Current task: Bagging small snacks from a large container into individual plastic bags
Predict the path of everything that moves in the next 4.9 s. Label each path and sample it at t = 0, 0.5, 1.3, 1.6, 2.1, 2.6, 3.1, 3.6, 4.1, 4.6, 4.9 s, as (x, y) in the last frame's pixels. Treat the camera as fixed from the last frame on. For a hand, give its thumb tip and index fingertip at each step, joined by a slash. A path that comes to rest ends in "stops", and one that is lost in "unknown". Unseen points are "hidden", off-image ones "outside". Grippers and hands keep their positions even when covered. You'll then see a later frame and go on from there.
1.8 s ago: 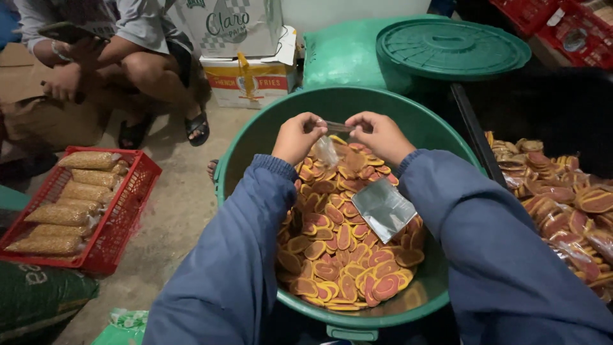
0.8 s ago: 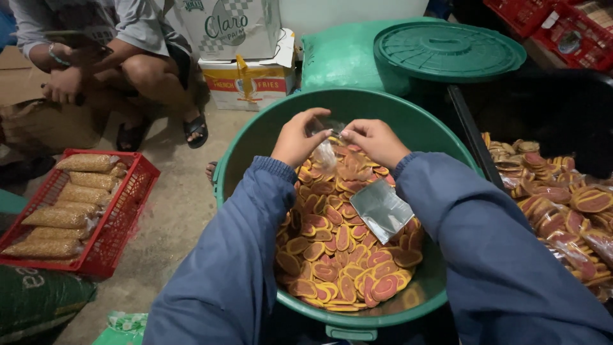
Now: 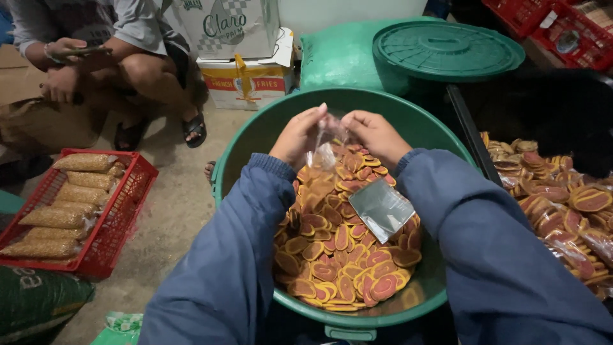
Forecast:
clear plastic bag: (326, 144) (336, 130) (349, 131) (345, 130) (343, 125) (339, 141) (335, 111) (314, 110) (293, 99) (302, 98) (302, 100)
left hand: (330, 107)/(336, 118) (329, 104)/(337, 108) (341, 113)/(336, 136) (332, 101)/(338, 116) (332, 112)/(329, 120) (333, 136)/(317, 140) (310, 110)/(306, 106) (339, 118)/(331, 115) (321, 103)/(309, 100) (330, 114)/(313, 101) (328, 116)/(311, 105)
right hand: (345, 121)/(340, 127) (353, 117)/(351, 121) (361, 98)/(355, 110) (352, 121)/(353, 132) (353, 125)/(362, 126) (352, 148)/(354, 156) (347, 135)/(344, 136) (325, 143)/(323, 133) (341, 184)/(341, 160) (348, 205)/(342, 193) (341, 199)/(339, 178)

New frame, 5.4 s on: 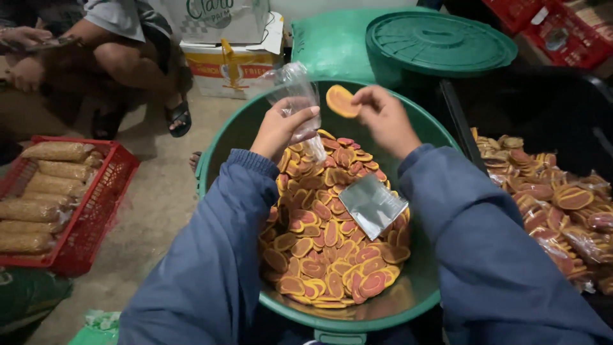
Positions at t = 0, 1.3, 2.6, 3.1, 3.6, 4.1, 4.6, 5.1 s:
clear plastic bag: (291, 94) (295, 99) (336, 108) (315, 88) (308, 86) (316, 97) stops
oval red and yellow biscuit: (342, 101) (320, 126) hidden hidden hidden hidden hidden hidden
left hand: (319, 109)/(307, 101) (326, 112)/(322, 107) (344, 129)/(345, 125) (332, 112)/(334, 108) (326, 107)/(325, 103) (328, 117)/(331, 113) stops
right hand: (360, 112)/(350, 102) (332, 127)/(325, 118) (338, 125)/(339, 94) (337, 130)/(331, 116) (331, 142)/(333, 133) (312, 260)/(300, 245) (304, 251)/(290, 239) (315, 232)/(303, 226)

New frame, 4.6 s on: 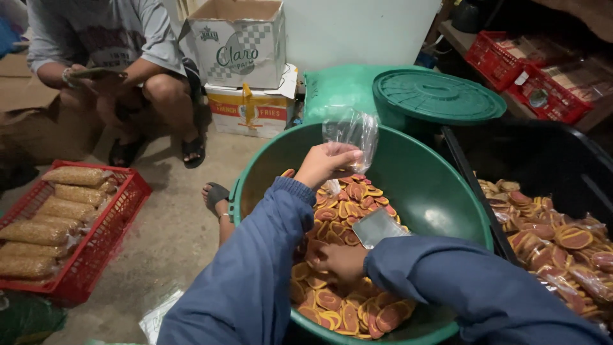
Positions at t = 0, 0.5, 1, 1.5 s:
clear plastic bag: (351, 137) (350, 136) (341, 134) (330, 124)
left hand: (360, 155)/(359, 152) (362, 155)/(357, 150) (357, 152)/(350, 148) (344, 136)/(339, 135)
right hand: (324, 281)/(309, 268) (332, 263)/(319, 257) (321, 233)/(316, 229) (391, 134)/(391, 126)

